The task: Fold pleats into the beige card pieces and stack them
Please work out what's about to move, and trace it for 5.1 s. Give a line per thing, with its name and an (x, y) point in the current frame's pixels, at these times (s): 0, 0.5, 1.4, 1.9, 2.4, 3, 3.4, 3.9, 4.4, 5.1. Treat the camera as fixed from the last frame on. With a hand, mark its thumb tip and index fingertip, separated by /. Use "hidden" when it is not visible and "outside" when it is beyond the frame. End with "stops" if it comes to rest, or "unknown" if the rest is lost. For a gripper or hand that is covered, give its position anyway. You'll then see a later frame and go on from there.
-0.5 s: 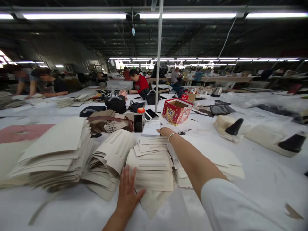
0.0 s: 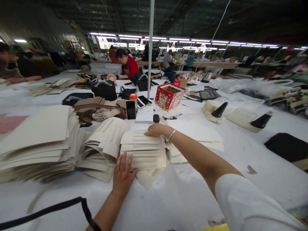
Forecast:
beige card with white back: hidden hidden (187, 129) (205, 117) outside (157, 201) (158, 206) (157, 205) (156, 201) (156, 202)
cream ribbed panel: hidden (142, 146) (155, 205) (158, 211) hidden hidden hidden hidden hidden hidden
left hand: (137, 168)/(133, 155) (137, 157)/(142, 145) (162, 229)/(162, 217) outside/(162, 217) (166, 223)/(161, 212) (150, 219)/(142, 199) (148, 220)/(142, 200) (147, 220)/(140, 199) (145, 217)/(141, 200) (146, 218)/(140, 199)
right hand: (144, 135)/(149, 133) (150, 153)/(152, 139) (186, 137)/(183, 136) (215, 126)/(212, 123) (188, 210)/(181, 204) (182, 220)/(189, 224) (184, 224)/(196, 229) (188, 230)/outside (187, 226)/(193, 228) (187, 225)/(190, 226)

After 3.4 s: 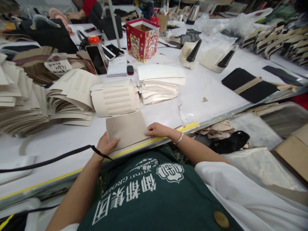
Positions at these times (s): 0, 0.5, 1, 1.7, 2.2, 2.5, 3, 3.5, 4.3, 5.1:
left hand: (120, 138)/(117, 131) (120, 139)/(116, 132) (120, 138)/(117, 132) (120, 138)/(116, 132) (118, 144)/(116, 136) (115, 146)/(114, 140) (114, 146)/(109, 136) (121, 150)/(129, 146) (141, 143)/(148, 139) (145, 141)/(150, 139)
right hand: (146, 134)/(154, 134) (148, 136)/(155, 136) (149, 136)/(153, 137) (149, 136)/(152, 136) (149, 138)/(153, 138) (149, 138)/(153, 139) (148, 138)/(153, 139) (149, 138)/(152, 138) (149, 137)/(152, 137) (145, 125)/(147, 126)

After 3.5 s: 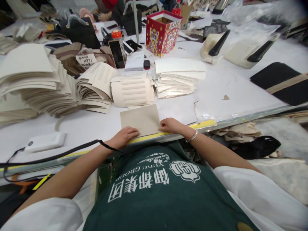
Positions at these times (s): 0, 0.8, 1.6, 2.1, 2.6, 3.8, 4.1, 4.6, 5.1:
left hand: (134, 136)/(141, 134) (153, 132)/(160, 130) (156, 131)/(161, 130) (156, 124)/(157, 120) (160, 123)/(156, 121) (155, 120)/(158, 117) (153, 120)/(156, 115) (143, 139)/(149, 134) (132, 138)/(132, 134)
right hand: (160, 129)/(163, 130) (161, 128)/(163, 128) (158, 117)/(159, 118) (157, 111)/(159, 113) (155, 107)/(156, 109) (167, 131)/(160, 126) (167, 130)/(161, 126) (160, 139)/(155, 134) (149, 135)/(146, 133)

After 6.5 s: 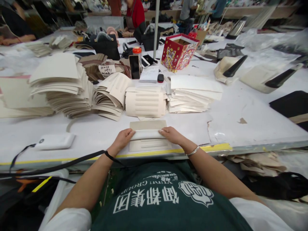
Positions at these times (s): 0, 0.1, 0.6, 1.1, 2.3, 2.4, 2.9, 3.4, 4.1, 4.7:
beige card with white back: (148, 130) (148, 129) (148, 130) (149, 133) (148, 131) (151, 126) (172, 123) (150, 130) (151, 133) (152, 132)
left hand: (135, 131)/(132, 137) (135, 131)/(132, 137) (137, 139)/(136, 134) (136, 146)/(139, 140) (135, 140)/(135, 134) (133, 139)/(131, 129) (139, 142)/(140, 132) (131, 116)/(135, 119) (138, 128)/(136, 128) (141, 128)/(141, 130)
right hand: (159, 131)/(165, 136) (159, 131)/(165, 136) (159, 131)/(165, 137) (163, 142)/(159, 141) (157, 135)/(161, 140) (167, 126)/(168, 133) (166, 134)/(167, 136) (154, 149)/(151, 142) (169, 131)/(172, 123) (153, 139)/(152, 137)

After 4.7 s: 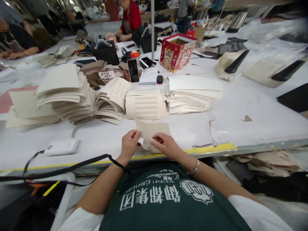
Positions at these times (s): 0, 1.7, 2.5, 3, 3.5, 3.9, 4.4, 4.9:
beige card with white back: (153, 135) (185, 119) (154, 133) (146, 135) (152, 136) (149, 131) (149, 133) (150, 134)
translucent backing film: (141, 141) (107, 127) (82, 145) hidden hidden hidden hidden hidden
left hand: (141, 132)/(141, 133) (91, 131)/(83, 125) (149, 137)/(152, 131) (137, 137)/(137, 135) (142, 140)/(141, 139) (142, 136)/(141, 132) (143, 140)/(139, 132) (143, 141)/(138, 133)
right hand: (153, 142)/(153, 140) (207, 111)/(202, 114) (170, 133)/(156, 136) (163, 137)/(162, 138) (168, 140)/(167, 141) (169, 138)/(174, 140) (169, 145)/(174, 147) (169, 145)/(172, 146)

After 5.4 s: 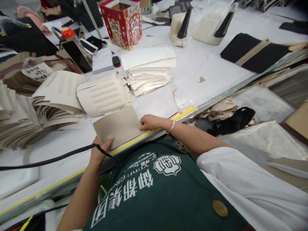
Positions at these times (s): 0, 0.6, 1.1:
left hand: (113, 137)/(107, 131) (113, 138)/(108, 132) (109, 147)/(106, 139)

